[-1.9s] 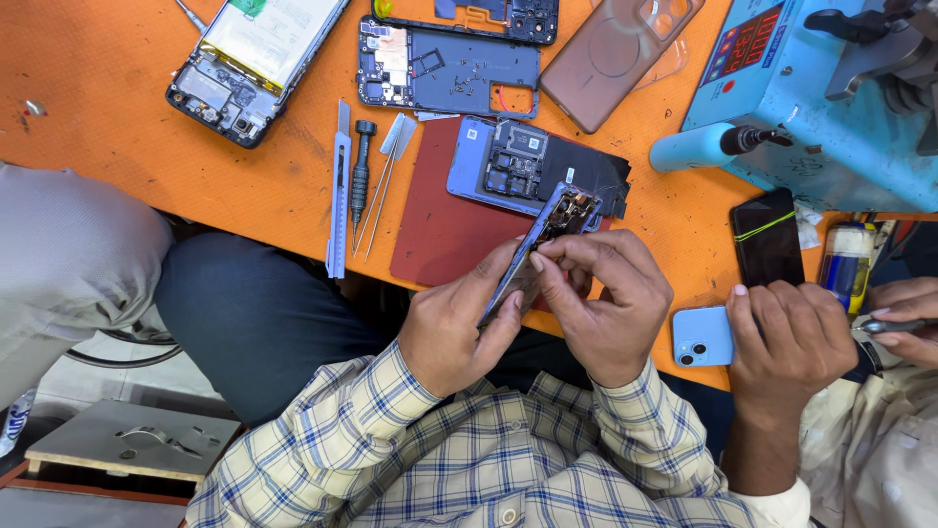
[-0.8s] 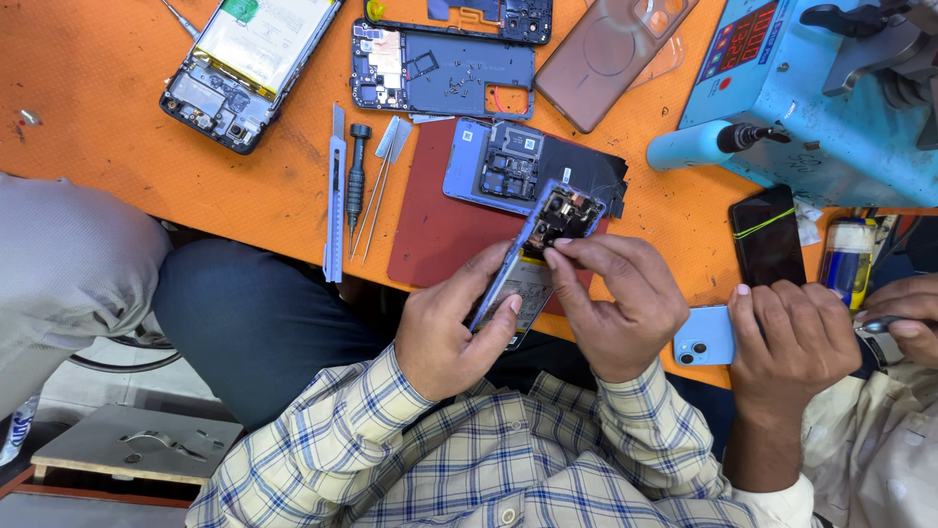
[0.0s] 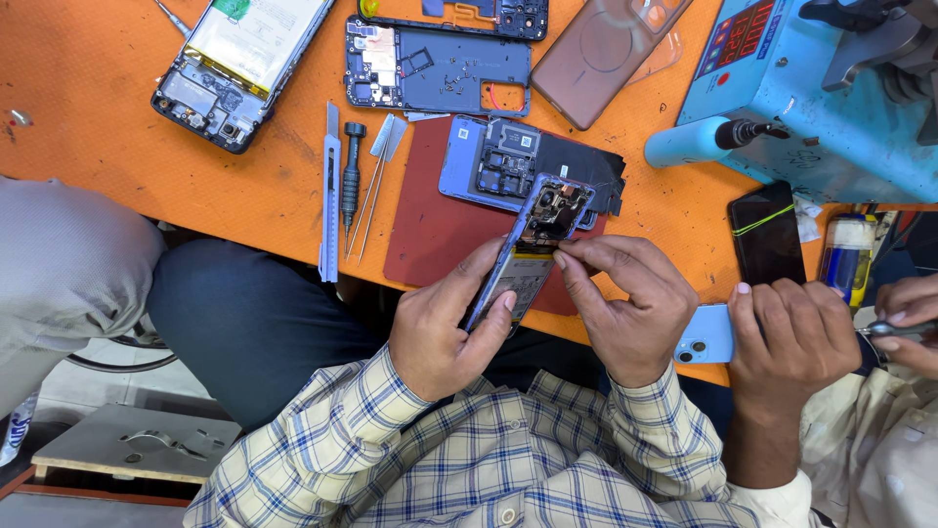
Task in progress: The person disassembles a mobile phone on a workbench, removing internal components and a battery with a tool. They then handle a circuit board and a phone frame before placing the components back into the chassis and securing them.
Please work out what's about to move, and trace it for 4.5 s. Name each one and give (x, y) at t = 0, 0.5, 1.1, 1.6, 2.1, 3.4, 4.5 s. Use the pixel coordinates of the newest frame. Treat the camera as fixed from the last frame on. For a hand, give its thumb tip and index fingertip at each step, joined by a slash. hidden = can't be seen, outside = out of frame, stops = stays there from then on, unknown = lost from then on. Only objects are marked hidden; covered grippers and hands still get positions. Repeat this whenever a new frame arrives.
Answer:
opened blue phone chassis: (529, 257) (524, 259) (514, 278) (506, 269) stops
white phone battery with yellow edges: (517, 285) (509, 284) (503, 276) (488, 264) stops
left hand: (509, 297)/(500, 235) (497, 288)/(501, 230) (496, 279)/(532, 244) (463, 250)/(479, 214) (388, 168)/(363, 143) (318, 134)/(312, 121) (469, 302)/(488, 281)
right hand: (567, 255)/(576, 240) (564, 271)/(578, 263) (536, 318)/(585, 242) (536, 306)/(593, 226) stops

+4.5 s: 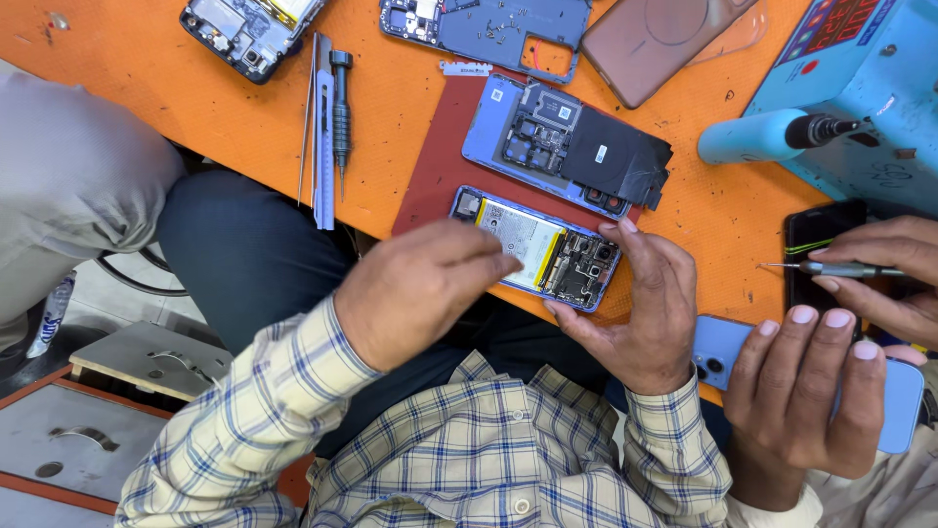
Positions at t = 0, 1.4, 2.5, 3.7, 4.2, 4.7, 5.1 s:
thin silver pry blade: hidden hidden (500, 281) (497, 289) (507, 299) (513, 294) (506, 302)
left hand: (489, 278)/(513, 259) (489, 298)/(488, 289) (491, 301)/(499, 282) (488, 309)/(494, 292) (487, 319)/(505, 289) (494, 316)/(505, 287) (492, 318)/(502, 298)
right hand: (556, 297)/(630, 221) (554, 296)/(623, 215) (553, 301)/(621, 219) (555, 304)/(625, 223) (544, 310)/(604, 228) (538, 302)/(574, 234) (534, 304)/(566, 235)

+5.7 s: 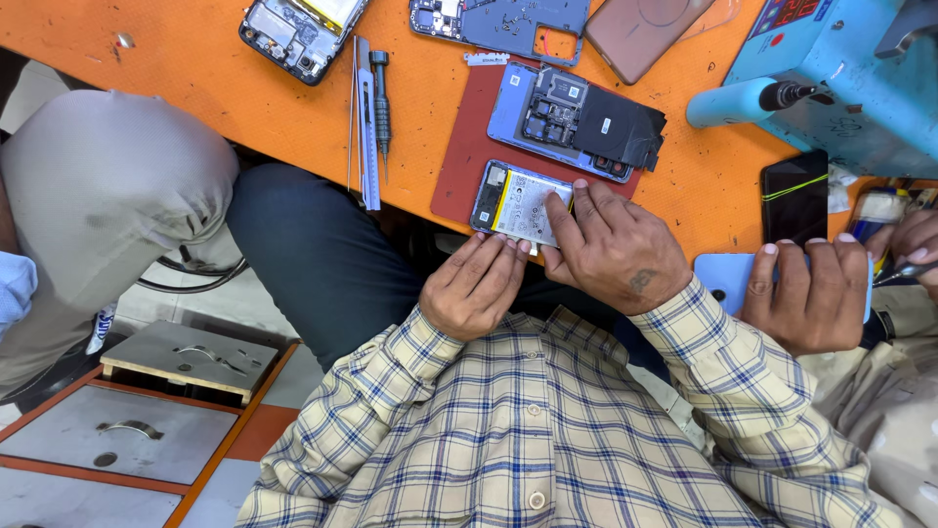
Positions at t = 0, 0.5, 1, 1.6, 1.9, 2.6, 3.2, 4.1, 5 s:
opened blue phone chassis: (539, 210) (544, 208) (544, 218) (517, 222) (516, 228) (525, 227) (527, 232) stops
white phone battery with yellow edges: (531, 207) (533, 205) (535, 215) (506, 220) (506, 228) (515, 227) (514, 232) stops
thin silver pry blade: (525, 246) (528, 246) (531, 263) hidden hidden hidden (517, 200) stops
left hand: (514, 266)/(524, 243) (516, 263)/(525, 243) (512, 268)/(523, 245) (462, 200)/(470, 177) (471, 205)/(482, 184) (492, 223)/(505, 189) (505, 208)/(502, 194) (514, 205)/(508, 196) (512, 198)/(507, 193)
right hand: (547, 239)/(559, 190) (546, 237)/(555, 201) (548, 268)/(579, 191) (553, 267)/(585, 191) (555, 268)/(583, 191) (559, 271)/(585, 187) (556, 273)/(578, 193) (560, 278)/(566, 199) (558, 279)/(563, 202)

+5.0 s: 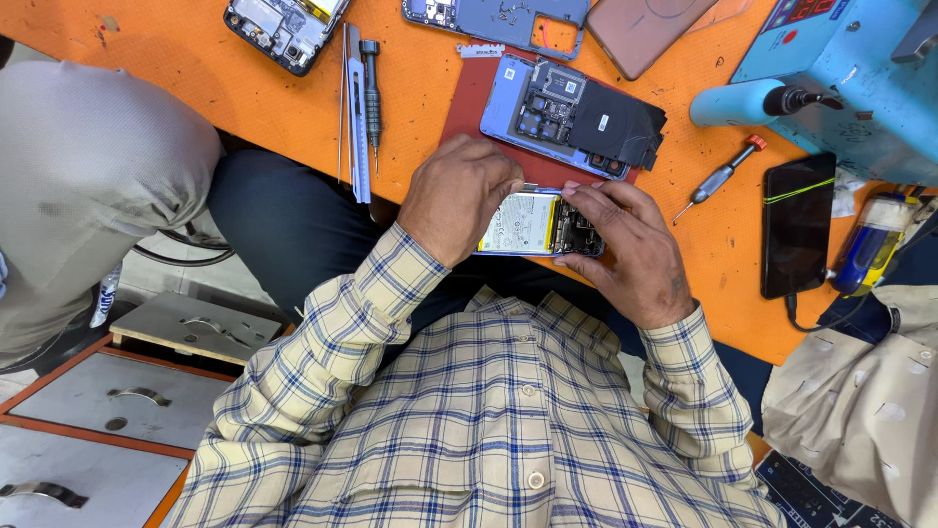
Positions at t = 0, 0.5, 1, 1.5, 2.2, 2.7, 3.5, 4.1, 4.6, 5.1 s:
thin silver pry blade: (525, 188) (520, 182) hidden hidden (515, 187) (514, 184) (514, 185) (482, 145) (447, 126) (447, 126)
left hand: (519, 184)/(513, 179) (512, 179)/(505, 179) (495, 207)/(513, 185) (498, 192)/(505, 183) (499, 178)/(497, 180) (498, 177)/(496, 174) (495, 183)/(501, 175) (458, 157)/(464, 149) (453, 163)/(434, 131) (488, 216)/(479, 168)
right hand: (561, 267)/(571, 190) (558, 269)/(571, 185) (557, 266)/(571, 182) (559, 268)/(571, 183) (558, 270)/(570, 185) (536, 271)/(557, 188) (523, 264)/(542, 188) stops

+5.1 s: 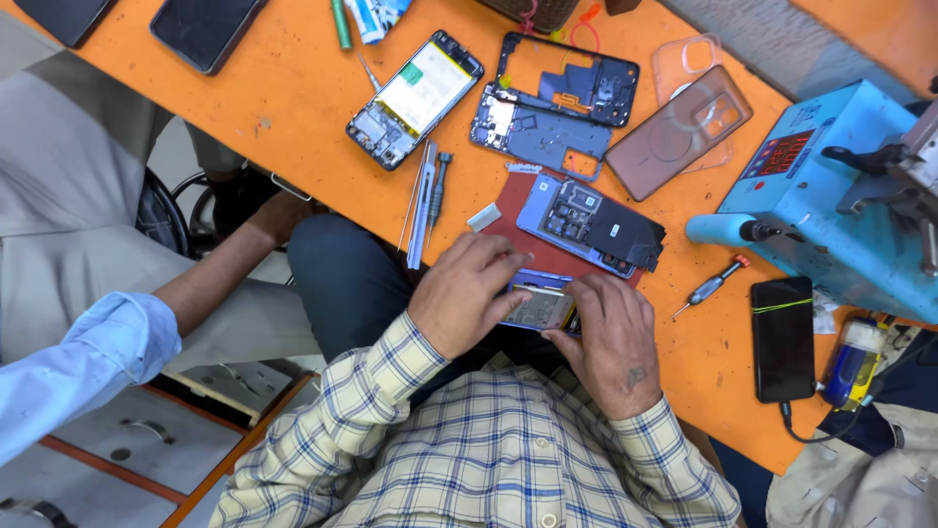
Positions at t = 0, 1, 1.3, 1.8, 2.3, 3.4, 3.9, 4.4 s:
opened blue phone chassis: (545, 305) (545, 310) (548, 311) (543, 309) (546, 340) (601, 287) (646, 310) (642, 318)
white phone battery with yellow edges: (536, 307) (534, 348) (523, 349) (500, 218) (511, 251) (536, 228) stops
left hand: (526, 297)/(524, 258) (506, 359)/(517, 340) (484, 355)/(494, 341) (482, 248)/(466, 228) (499, 280)/(484, 256) (577, 302)/(578, 283) (630, 329)/(624, 308) (599, 311)/(622, 302)
right hand: (547, 339)/(571, 283) (571, 346)/(581, 282) (562, 348)/(585, 278) (567, 351)/(598, 278) (577, 368)/(589, 295) (641, 317)/(674, 254) (689, 353)/(718, 336) (655, 357)/(669, 335)

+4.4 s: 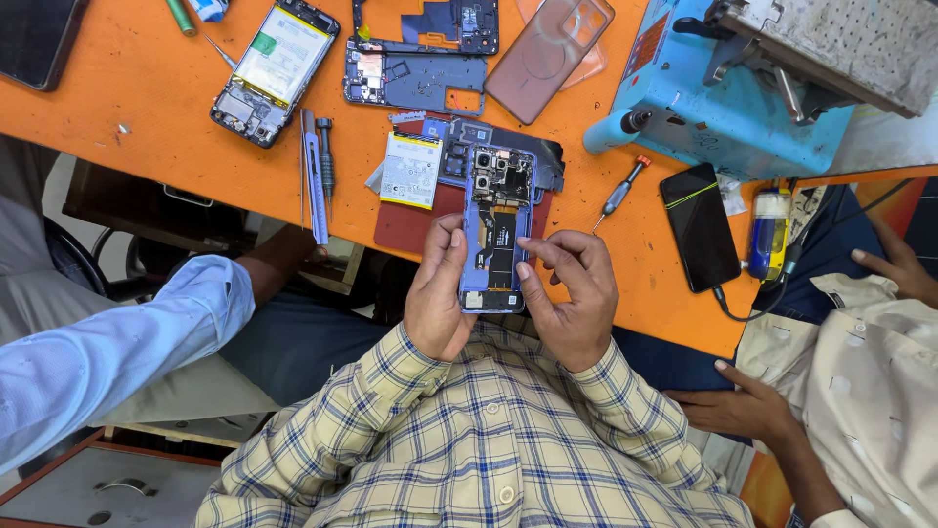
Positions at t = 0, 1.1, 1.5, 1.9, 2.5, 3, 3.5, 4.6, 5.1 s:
opened blue phone chassis: (498, 230) (501, 229) (493, 227) (494, 228) (490, 223) (469, 214) (478, 217) (481, 201) (499, 212)
left hand: (454, 235)/(478, 220) (477, 247)/(481, 212) (468, 238)/(480, 195) (465, 240)/(480, 201) (461, 234)/(472, 194) (434, 221)/(447, 182) (448, 233)/(458, 186) (467, 234)/(456, 185) (476, 239)/(448, 176)
right hand: (522, 267)/(527, 240) (506, 210)/(511, 199) (502, 212)/(505, 197) (495, 211)/(504, 204) (482, 215)/(499, 203) (489, 244)/(499, 230) (474, 245)/(480, 213) (494, 263)/(498, 228) (534, 250)/(533, 224)

